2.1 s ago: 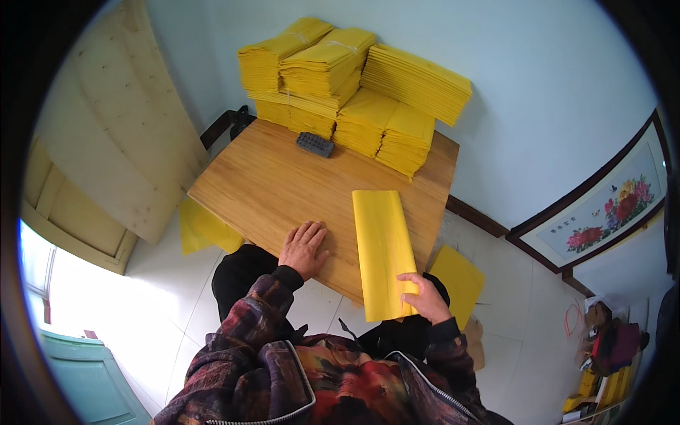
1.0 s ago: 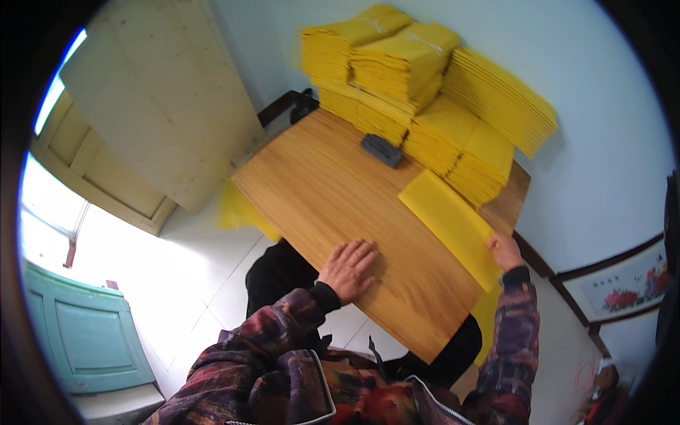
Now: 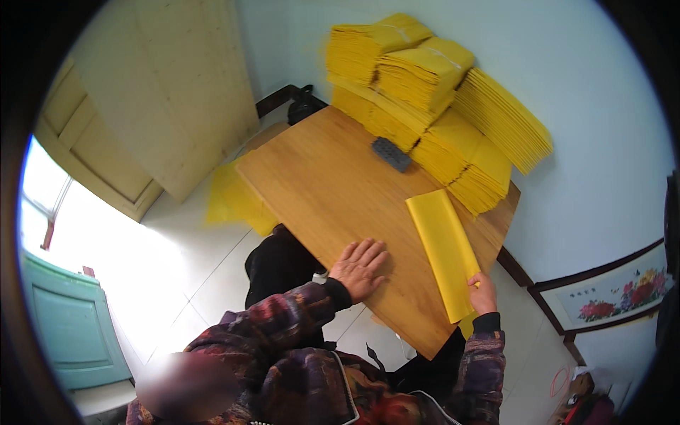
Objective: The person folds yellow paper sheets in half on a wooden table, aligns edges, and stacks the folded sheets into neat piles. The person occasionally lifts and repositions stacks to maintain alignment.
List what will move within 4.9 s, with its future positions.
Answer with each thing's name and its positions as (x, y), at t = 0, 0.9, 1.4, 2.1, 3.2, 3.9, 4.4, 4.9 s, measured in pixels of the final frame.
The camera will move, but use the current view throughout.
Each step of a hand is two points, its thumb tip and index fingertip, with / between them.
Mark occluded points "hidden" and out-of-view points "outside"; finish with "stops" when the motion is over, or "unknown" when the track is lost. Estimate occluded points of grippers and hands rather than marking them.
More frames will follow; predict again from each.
narrow folded yellow paper: (444, 253) (446, 257) (478, 262) (501, 219) hidden hidden hidden hidden
stack of wide yellow paper sheets: (236, 199) (236, 199) (236, 199) (236, 199) (236, 199) (247, 159) (247, 155) (242, 147)
left hand: (381, 279)/(386, 252) (384, 275)/(388, 256) (378, 274)/(383, 247) (392, 279)/(396, 251) (257, 229)/(257, 233) (247, 218)/(248, 221) (277, 222)/(279, 223) (295, 207)/(281, 191)
right hand: (473, 286)/(473, 284) (463, 304)/(463, 302) (468, 314)/(467, 311) (515, 246)/(516, 244) (312, 188)/(313, 169) (302, 192)/(309, 173) stops

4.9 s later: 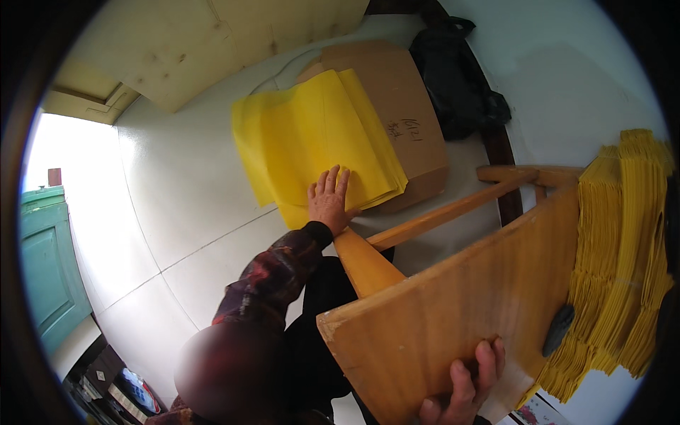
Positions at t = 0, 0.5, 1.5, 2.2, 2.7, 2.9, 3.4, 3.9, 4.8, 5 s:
stack of wide yellow paper sheets: (319, 143) (319, 145) (323, 144) (285, 138) (237, 140) (173, 179) hidden hidden hidden hidden
left hand: (353, 208)/(341, 170) (358, 212)/(344, 166) (365, 205)/(385, 178) (336, 188)/(334, 151) (271, 177)/(267, 161) (182, 181)/(183, 164) unknown
right hand: (426, 400)/(454, 363) (428, 406)/(457, 368) (426, 409)/(451, 374) (426, 405)/(457, 366) (420, 386)/(447, 353) (413, 377)/(441, 349) (440, 396)/(455, 346) outside/(458, 410) (418, 423)/(447, 414) (418, 422)/(448, 415)

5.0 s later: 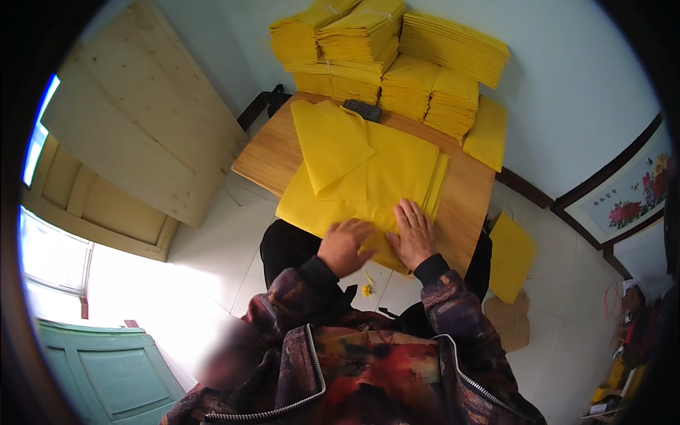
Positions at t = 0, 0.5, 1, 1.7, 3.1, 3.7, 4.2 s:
left hand: (371, 256)/(374, 228) (313, 171)/(306, 164) (327, 208)/(330, 199) (324, 222)/(326, 212) (291, 224)/(277, 214) (360, 261)/(366, 219) (358, 259)/(366, 219)
right hand: (389, 234)/(398, 208) (388, 234)/(397, 206) (397, 231)/(406, 209) (403, 205)/(403, 193) (414, 190)/(429, 184) (417, 184)/(428, 187) (415, 182)/(425, 181)

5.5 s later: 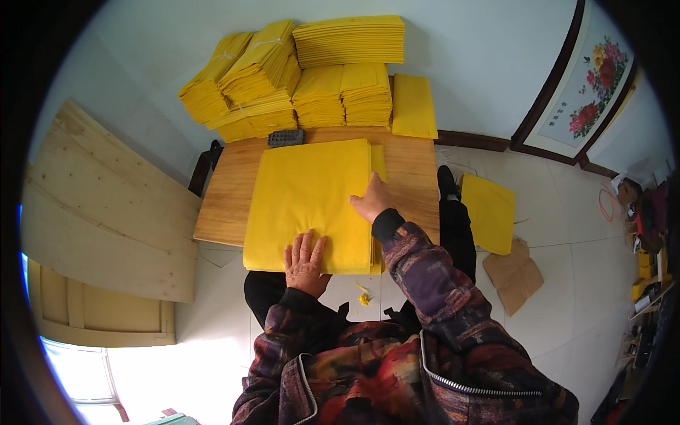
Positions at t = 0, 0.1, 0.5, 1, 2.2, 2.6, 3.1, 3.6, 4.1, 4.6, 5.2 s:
stack of wide yellow paper sheets: (313, 205) (313, 205) (312, 205) (312, 204) (317, 204) (320, 204) (321, 207) (309, 219) (310, 227) (212, 200) (280, 218)
left hand: (328, 273)/(323, 238) (328, 274)/(323, 238) (327, 273)/(324, 239) (325, 272)/(323, 238) (312, 268)/(308, 238) (315, 268)/(315, 236) (328, 261)/(340, 239) (306, 271)/(320, 249) (280, 279)/(273, 265) (144, 214)/(142, 201) (222, 247)/(204, 237)
right hand: (352, 196)/(371, 174) (353, 195)/(371, 179) (351, 187)/(364, 182) (351, 186)/(363, 183) (363, 191)/(372, 187) (376, 193)/(389, 180) (399, 222)/(400, 210) (377, 216)/(366, 204) (366, 212)/(357, 209) (290, 217)/(281, 207) (320, 210)/(316, 209)

